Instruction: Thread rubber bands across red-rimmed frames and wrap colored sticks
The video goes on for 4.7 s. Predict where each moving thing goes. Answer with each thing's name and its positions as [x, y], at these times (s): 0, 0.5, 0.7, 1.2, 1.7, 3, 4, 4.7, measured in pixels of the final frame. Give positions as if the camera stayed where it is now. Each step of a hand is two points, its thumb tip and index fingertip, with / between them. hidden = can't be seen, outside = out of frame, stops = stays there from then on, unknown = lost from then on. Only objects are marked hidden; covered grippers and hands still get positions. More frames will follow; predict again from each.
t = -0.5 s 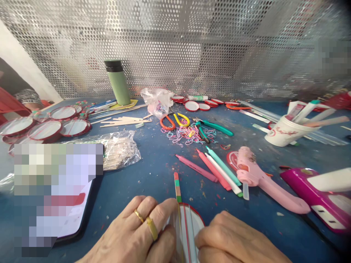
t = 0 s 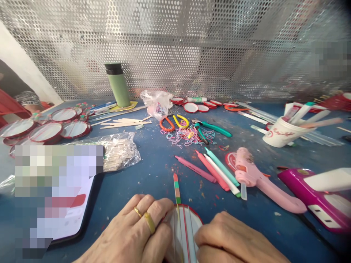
red-rimmed round lid: [185, 234] [184, 242] [183, 239] [183, 239] [183, 239] [184, 235] outside [190, 230]
color-striped craft stick: [178, 198] [178, 199] [177, 201] [177, 201] [177, 201] [180, 185] [175, 229] [186, 192]
left hand: [170, 237]/[167, 235] outside/[176, 218] outside/[175, 211] outside/[172, 204] outside/[175, 214] [161, 230]/[165, 235] unknown

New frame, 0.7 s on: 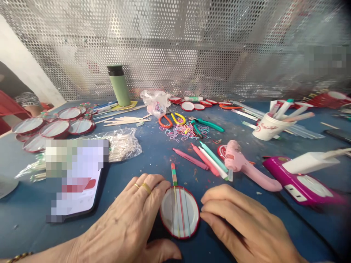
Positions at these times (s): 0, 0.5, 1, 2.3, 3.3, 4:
red-rimmed round lid: [180, 212] [180, 212] [180, 212] [179, 203] [165, 235] [184, 200]
color-striped craft stick: [175, 183] [175, 183] [175, 183] [177, 168] [172, 201] [182, 174]
left hand: [176, 246]/[173, 189] [174, 241]/[170, 184] [169, 242]/[173, 192] [161, 196]/[164, 204] unknown
right hand: [212, 210]/[205, 221] [193, 226]/[194, 192] [182, 250]/[186, 188] [180, 218]/[192, 186] [157, 247]/[171, 181] [166, 213]/[198, 174]

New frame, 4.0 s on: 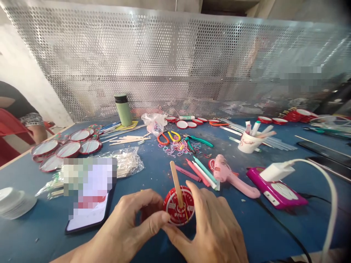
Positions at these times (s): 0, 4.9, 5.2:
red-rimmed round lid: [179, 205] [166, 219] [166, 219]
color-striped craft stick: [177, 185] [161, 197] [161, 197]
teal-handled cutters: [194, 141] [190, 136] [184, 119]
left hand: [170, 213]/[165, 223] [137, 142]/[136, 137] unknown
right hand: [165, 216]/[189, 184] [191, 134]/[191, 129] [194, 114]/[192, 112]

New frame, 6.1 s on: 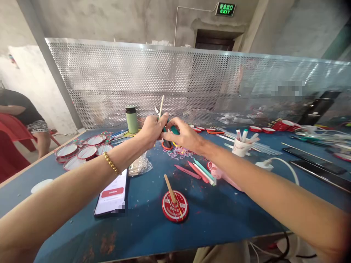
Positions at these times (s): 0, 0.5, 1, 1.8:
teal-handled cutters: [167, 126] [176, 134] [178, 152] [170, 153]
plain wooden craft stick: [161, 109] [178, 117] [159, 137] [157, 143]
left hand: [168, 115]/[167, 127] [178, 121]/[170, 132] [156, 145]/[164, 143] [152, 151]/[161, 149]
right hand: [162, 136]/[169, 131] [172, 140]/[174, 139] [181, 166]/[172, 161] [174, 166]/[165, 161]

